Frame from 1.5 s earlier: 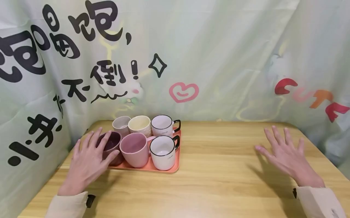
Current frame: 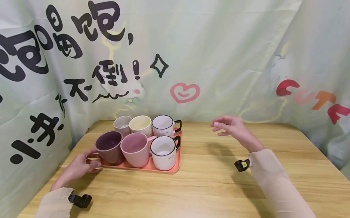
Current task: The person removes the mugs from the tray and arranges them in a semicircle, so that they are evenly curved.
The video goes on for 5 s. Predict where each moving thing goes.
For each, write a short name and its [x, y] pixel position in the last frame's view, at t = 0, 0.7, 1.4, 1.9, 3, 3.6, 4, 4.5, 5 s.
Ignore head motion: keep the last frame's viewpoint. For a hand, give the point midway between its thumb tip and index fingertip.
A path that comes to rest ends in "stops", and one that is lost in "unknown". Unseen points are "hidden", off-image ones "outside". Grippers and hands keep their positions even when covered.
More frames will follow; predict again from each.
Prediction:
white mug with black rim and handle: [164, 153] [164, 153] [164, 153] [164, 153] [164, 153] [167, 149] [175, 143] [183, 144] [192, 146]
right hand: [216, 123] [203, 124] [188, 131] [181, 133] [177, 145] [183, 142] [191, 138] [200, 139] [209, 141]

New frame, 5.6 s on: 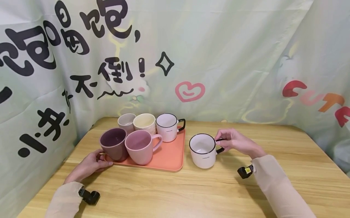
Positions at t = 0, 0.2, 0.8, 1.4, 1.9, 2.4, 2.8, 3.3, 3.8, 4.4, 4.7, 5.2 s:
right hand: [219, 144] [222, 145] [221, 142] [220, 126] [210, 116] [196, 117] [184, 119] [175, 122] [166, 129] [161, 135] [158, 137] [154, 141]

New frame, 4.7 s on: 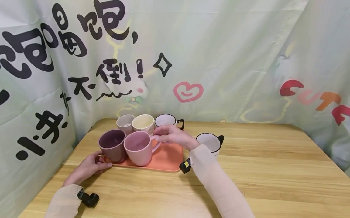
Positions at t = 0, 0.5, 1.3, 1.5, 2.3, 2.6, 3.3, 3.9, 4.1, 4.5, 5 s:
pink mug: [138, 148] [139, 148] [143, 144] [146, 141] [162, 127] [165, 124] [182, 120] [195, 118] [197, 117] [203, 117] [208, 120]
right hand: [157, 137] [153, 142] [158, 138] [161, 135] [177, 122] [181, 120] [198, 117] [211, 116] [213, 116] [218, 116] [224, 120]

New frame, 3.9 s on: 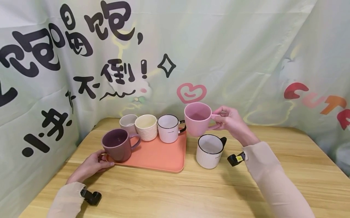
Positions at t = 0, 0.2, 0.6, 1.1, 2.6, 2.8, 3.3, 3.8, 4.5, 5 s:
pink mug: [197, 119] [200, 118] [205, 119] [211, 121] [217, 130] stops
right hand: [214, 117] [216, 117] [221, 118] [227, 122] [232, 132] [232, 131] [233, 132] [233, 131] [234, 114] [222, 105]

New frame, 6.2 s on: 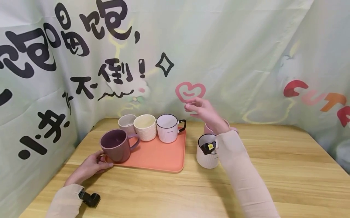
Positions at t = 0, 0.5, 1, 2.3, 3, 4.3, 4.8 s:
dark purple mug: [116, 146] [116, 146] [116, 146] [116, 146] [116, 146] [122, 146] [126, 141]
right hand: [188, 105] [178, 107] [168, 114] [148, 128] [140, 135] [135, 145] [141, 139]

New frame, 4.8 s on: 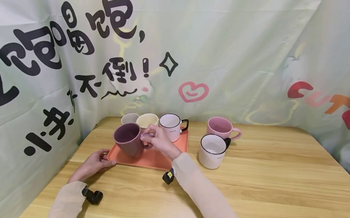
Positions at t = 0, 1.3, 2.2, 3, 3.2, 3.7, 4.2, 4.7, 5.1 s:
dark purple mug: [129, 140] [151, 121] [172, 112] [189, 109] [193, 108] [205, 105] [217, 104] [228, 105] [237, 106]
right hand: [144, 138] [168, 119] [190, 111] [207, 108] [211, 107] [223, 106] [236, 105] [247, 106] [256, 107]

